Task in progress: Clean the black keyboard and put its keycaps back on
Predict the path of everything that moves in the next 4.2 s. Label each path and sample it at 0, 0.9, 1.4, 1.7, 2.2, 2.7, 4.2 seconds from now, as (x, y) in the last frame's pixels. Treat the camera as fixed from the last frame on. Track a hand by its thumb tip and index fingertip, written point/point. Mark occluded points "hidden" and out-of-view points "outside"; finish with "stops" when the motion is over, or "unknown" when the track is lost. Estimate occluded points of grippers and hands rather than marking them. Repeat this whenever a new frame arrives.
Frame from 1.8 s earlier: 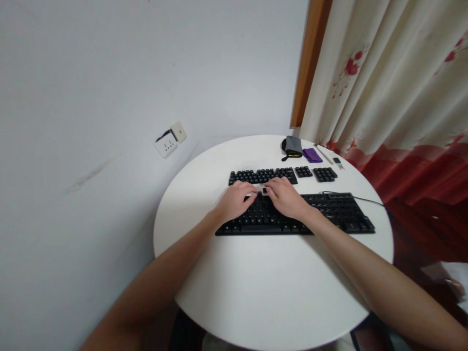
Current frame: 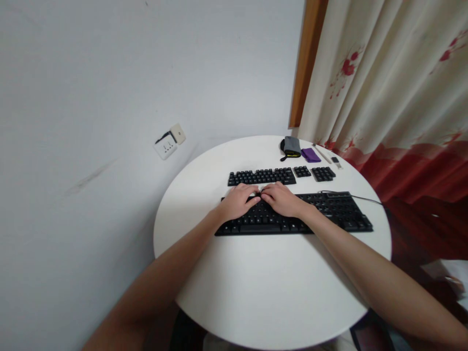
black keycap: (258, 193) (256, 192) (255, 192) (252, 192) (254, 188) (279, 216) (279, 220)
black keycap: (263, 193) (277, 181) (277, 183) (277, 183) (278, 185) stops
left hand: (259, 199)/(261, 192) (257, 195)/(259, 195) (255, 194)/(259, 196) (251, 192)/(255, 195) (254, 189)/(254, 191) (277, 216)/(285, 219) (278, 222)/(280, 224)
right hand: (261, 195)/(260, 200) (278, 180)/(275, 185) (278, 181)/(275, 187) (278, 181)/(275, 187) (279, 185)/(276, 189) (278, 188)/(279, 191) (278, 188)/(281, 190)

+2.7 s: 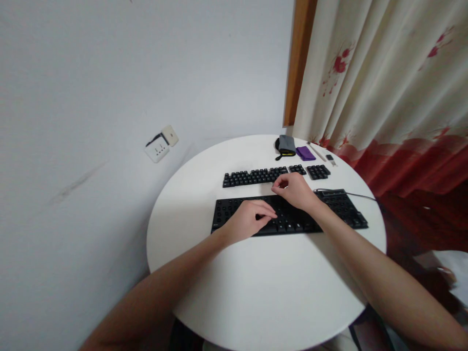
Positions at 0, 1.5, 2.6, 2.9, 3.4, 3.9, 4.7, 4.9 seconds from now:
black keycap: (274, 188) (274, 187) (275, 196) (277, 199) (279, 217) (278, 217) (281, 219) (282, 218)
left hand: (273, 217)/(281, 220) (274, 223)/(277, 225) (275, 225)/(277, 227) (274, 226)/(274, 229) (275, 221)/(277, 223) (275, 221)/(277, 225) (276, 225)/(282, 224) (277, 225)/(282, 224)
right hand: (273, 188)/(274, 191) (274, 188)/(276, 190) (274, 199)/(274, 197) (277, 203)/(276, 202) (287, 219)/(279, 220) (285, 219)/(281, 221) (289, 217)/(286, 225) (291, 218)/(290, 227)

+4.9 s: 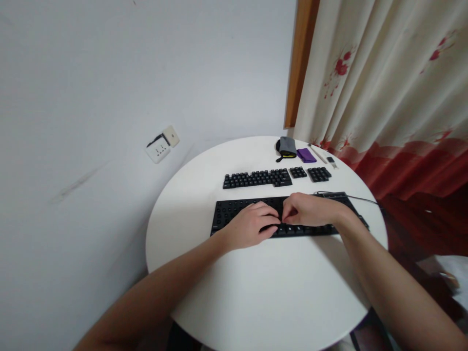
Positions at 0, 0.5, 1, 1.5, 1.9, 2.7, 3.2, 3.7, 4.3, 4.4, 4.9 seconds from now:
black keycap: (276, 184) (276, 184) (276, 184) (276, 184) (276, 184) (276, 184) (274, 188) (261, 198) (264, 194) (263, 194) (258, 191)
black keycap: (281, 184) (281, 184) (281, 184) (281, 184) (281, 184) (281, 184) hidden hidden (269, 194) (269, 194) (277, 188)
left hand: (278, 228)/(282, 227) (279, 231)/(285, 228) (278, 230)/(285, 227) (278, 233)/(284, 228) (278, 228)/(282, 225) (277, 223)/(281, 220) (271, 215)/(277, 213) (258, 201)/(262, 196) (261, 200)/(264, 197) (261, 200)/(264, 198) (256, 198)/(262, 195)
right hand: (292, 221)/(291, 230) (290, 222)/(286, 230) (289, 222)/(283, 227) (288, 223)/(286, 229) (283, 198)/(281, 203) (287, 183)/(282, 181) (272, 192)/(273, 188) (261, 203)/(259, 194) (276, 196)/(267, 199) (276, 196)/(268, 199) (276, 190)/(272, 193)

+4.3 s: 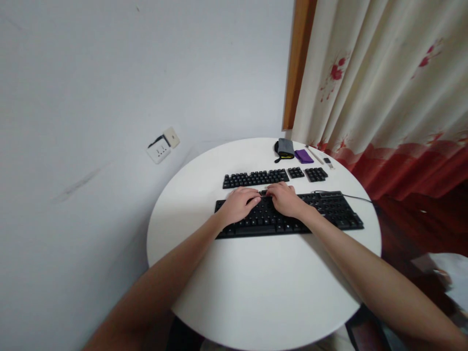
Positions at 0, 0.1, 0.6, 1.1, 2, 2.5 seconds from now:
black keycap: (263, 193) (262, 193) (257, 190) (288, 219) (290, 218) (292, 218)
black keycap: (268, 193) (267, 193) (275, 188) (281, 184) stops
left hand: (260, 199)/(263, 197) (260, 199)/(263, 197) (255, 197)/(260, 195) (283, 229)/(291, 229) (284, 226)/(290, 223) (286, 229)/(292, 222)
right hand: (274, 195)/(266, 198) (275, 195)/(266, 199) (274, 189)/(270, 192) (281, 185)/(276, 188) stops

